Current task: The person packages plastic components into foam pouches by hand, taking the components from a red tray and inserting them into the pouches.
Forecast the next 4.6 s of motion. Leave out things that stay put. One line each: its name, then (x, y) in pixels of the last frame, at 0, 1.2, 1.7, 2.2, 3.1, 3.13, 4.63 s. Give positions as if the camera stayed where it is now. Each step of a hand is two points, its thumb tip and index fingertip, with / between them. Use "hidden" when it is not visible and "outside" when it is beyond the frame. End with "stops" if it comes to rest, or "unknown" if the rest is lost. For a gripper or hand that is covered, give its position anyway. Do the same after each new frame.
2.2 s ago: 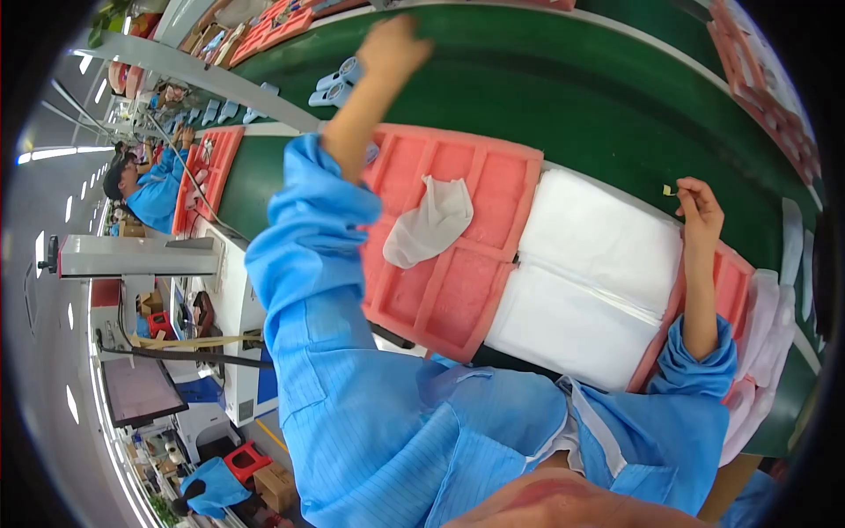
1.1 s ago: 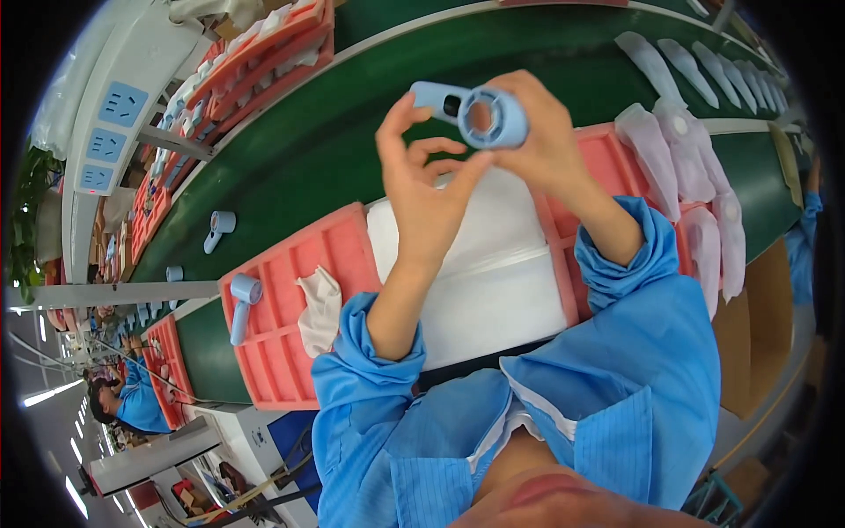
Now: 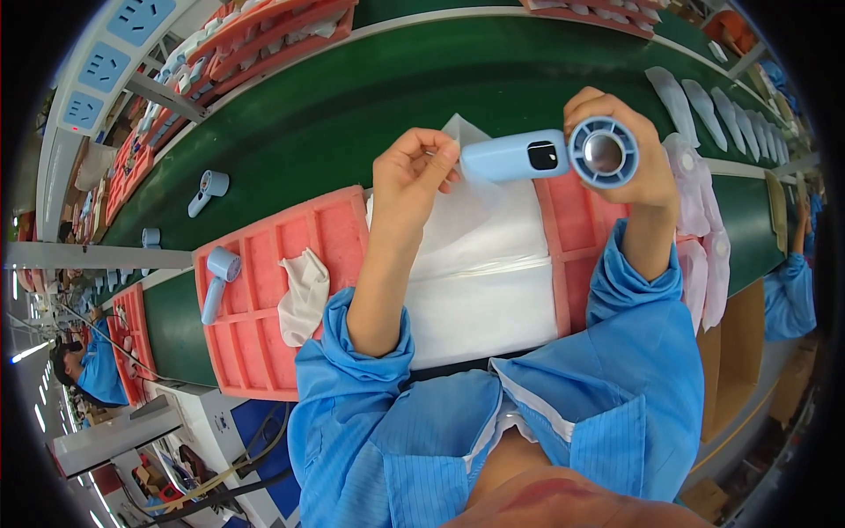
light blue handheld fan: (561, 153) (490, 145) (486, 168) (480, 123) (482, 123) (481, 122) (613, 97)
light blue handheld fan: (209, 190) (209, 190) (209, 190) (209, 190) (209, 190) (209, 190) (430, 138)
white foam pouch: (465, 178) (487, 128) (500, 157) (487, 117) (482, 120) (482, 119) (613, 97)
left hand: (453, 143)/(455, 147) (507, 198)/(513, 179) (468, 174)/(466, 121) (456, 166)/(418, 134) (460, 156)/(436, 149) (465, 160)/(442, 152) (443, 146)/(400, 102)
right hand: (585, 183)/(574, 125) (493, 166)/(496, 102) (472, 203)/(483, 115) (497, 161)/(503, 128) (485, 171)/(499, 140) (486, 170)/(500, 140) (473, 167)/(484, 97)

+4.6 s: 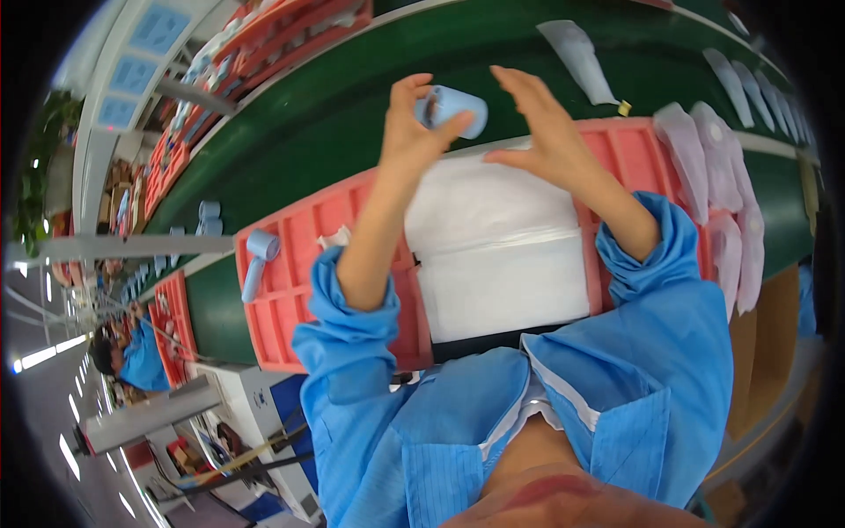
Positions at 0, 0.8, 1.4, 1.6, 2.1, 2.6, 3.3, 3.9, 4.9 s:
light blue handheld fan: (452, 111) (576, 69) (559, 131) (534, 137) (495, 150) (511, 115) (481, 127) (487, 98) (567, 53)
white foam pouch: hidden hidden (459, 104) (439, 100) (406, 100) (493, 99) (486, 122) (482, 94) (567, 53)
left hand: (467, 120)/(424, 82) (534, 173)/(523, 171) (443, 113)/(444, 111) (449, 121)/(446, 115) (448, 130)/(443, 121) (527, 168)/(526, 152) (490, 159)/(456, 110) (447, 124)/(425, 120) (259, 193)/(228, 198)
right hand: (498, 138)/(501, 71) (582, 104)/(581, 54) (587, 176)/(574, 114) (554, 179)/(541, 127) (515, 178)/(494, 128) (514, 148)/(508, 74) (499, 174)/(485, 117) (513, 152)/(517, 124) (582, 81)/(579, 54)

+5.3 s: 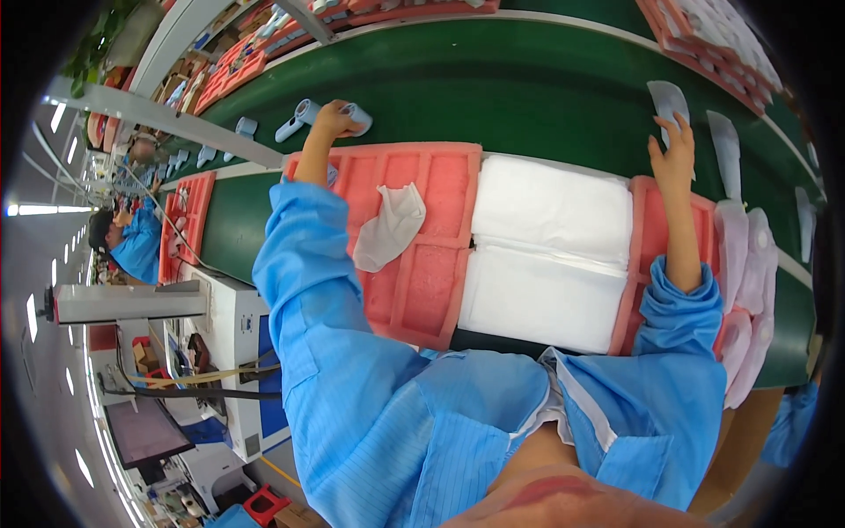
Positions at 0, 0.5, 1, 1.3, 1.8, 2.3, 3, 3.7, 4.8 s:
light blue handheld fan: (349, 119) (658, 156) (699, 135) (731, 172) (676, 167) (663, 152) (621, 141) (579, 137) (703, 133)
light blue handheld fan: (298, 119) (298, 119) (298, 119) (298, 119) (298, 119) (298, 119) (298, 119) (298, 119) (490, 81)
white foam pouch: hidden hidden hidden (608, 193) (624, 137) (638, 130) (609, 140) (578, 138) (703, 133)
left hand: (364, 124)/(352, 102) (623, 171)/(617, 116) (606, 219)/(600, 207) (603, 183)/(597, 180) (583, 129)/(585, 123) (627, 211)/(643, 181) (597, 179)/(587, 119) (544, 107)/(533, 97) (495, 102)/(469, 60)
right hand: (658, 138)/(662, 117) (622, 169)/(633, 125) (666, 161)/(680, 119) (719, 210)/(726, 151) (640, 210)/(641, 151) (620, 179)/(639, 115) (586, 193)/(598, 128) (599, 195)/(593, 166) (614, 143)/(637, 98)

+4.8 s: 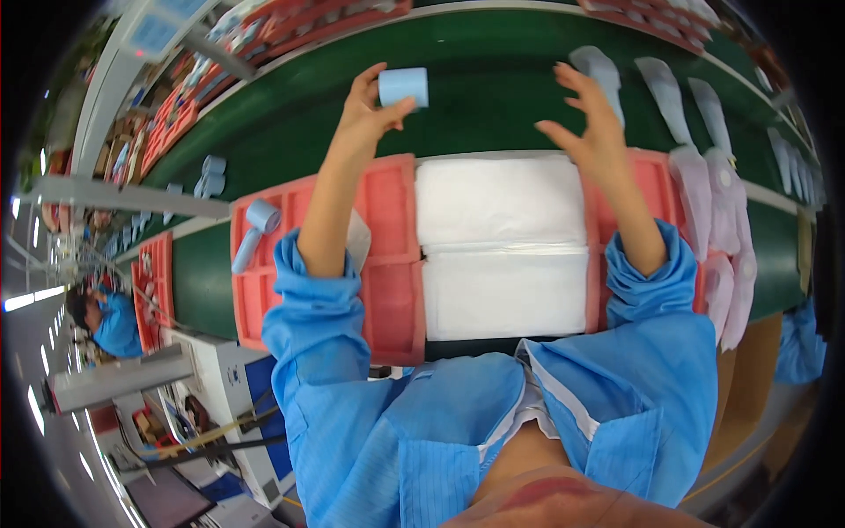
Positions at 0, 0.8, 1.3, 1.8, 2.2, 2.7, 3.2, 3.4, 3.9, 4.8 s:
light blue handheld fan: (403, 90) (622, 109) (611, 150) (626, 142) (562, 137) (563, 122) (516, 138) (523, 116) (513, 109) (584, 72)
white foam pouch: hidden hidden (528, 149) (527, 129) (525, 100) (550, 109) (519, 128) (526, 109) (510, 104) (584, 72)
left hand: (416, 108)/(383, 70) (551, 194)/(544, 184) (514, 132)/(514, 134) (509, 129)/(508, 131) (498, 130)/(495, 123) (553, 178)/(561, 163) (524, 166)/(505, 108) (514, 143)/(479, 91) (475, 120)/(460, 114) (268, 160)/(234, 159)
right hand: (549, 120)/(564, 67) (609, 133)/(615, 82) (619, 190)/(609, 126) (630, 180)/(630, 120) (559, 175)/(545, 116) (551, 155)/(566, 85) (527, 178)/(533, 103) (529, 183)/(524, 134) (533, 163)/(540, 144) (605, 100)/(615, 73)

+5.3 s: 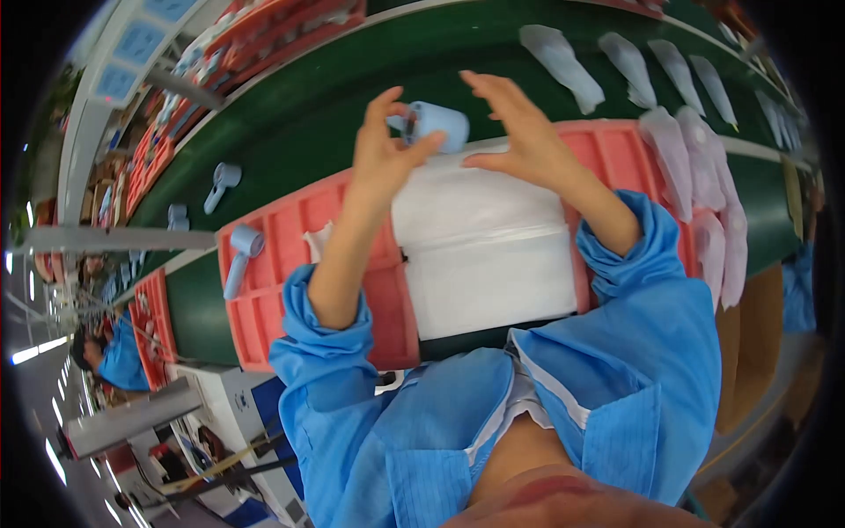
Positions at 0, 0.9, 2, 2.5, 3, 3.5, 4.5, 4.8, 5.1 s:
light blue handheld fan: (430, 127) (588, 77) (463, 115) (421, 128) (448, 97) (467, 94) (519, 46) stops
light blue handheld fan: (222, 183) (222, 183) (222, 183) (222, 183) (222, 183) (222, 183) (423, 96) (541, 68) (555, 62)
white foam pouch: hidden hidden (478, 91) (443, 105) (454, 95) (473, 93) (519, 46) stops
left hand: (439, 136)/(396, 94) (524, 177)/(512, 172) (526, 169)/(534, 145) (481, 141)/(444, 89) (479, 133)/(443, 113) (445, 109)/(427, 100) (429, 118)/(406, 67) (521, 147)/(497, 110) (524, 182)/(511, 177)
right hand: (476, 143)/(473, 82) (610, 95)/(594, 61) (518, 136)/(497, 62) (495, 165)/(489, 92) (503, 126)/(505, 100) (488, 145)/(485, 113) (476, 124)/(477, 67) (527, 96)/(532, 45) (553, 89)/(557, 43)

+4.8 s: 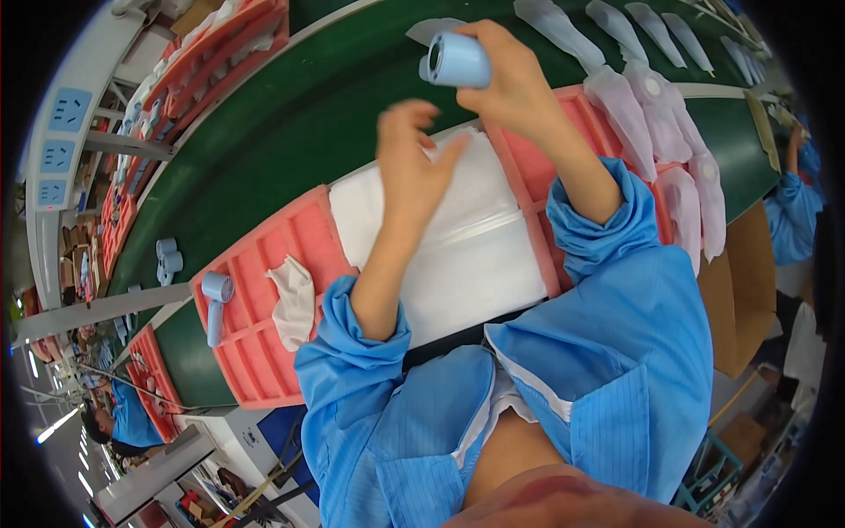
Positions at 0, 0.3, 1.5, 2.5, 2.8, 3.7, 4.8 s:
light blue handheld fan: (454, 61) (464, 53) (400, 123) (375, 118) (382, 108) (391, 99) (483, 41)
white foam pouch: hidden hidden (381, 106) (386, 108) (390, 98) (407, 89) (490, 39)
left hand: (465, 142)/(431, 109) (478, 175)/(463, 172) (417, 155)/(395, 134) (402, 142)/(364, 131) (362, 106)/(341, 107) (356, 88)/(345, 91) (385, 192)/(377, 195)
right hand: (460, 87)/(455, 31) (485, 75)/(480, 23) (434, 141)/(391, 85) (429, 128)/(424, 94) (415, 152)/(416, 117) (433, 118)/(436, 99) (496, 53)/(502, 35)

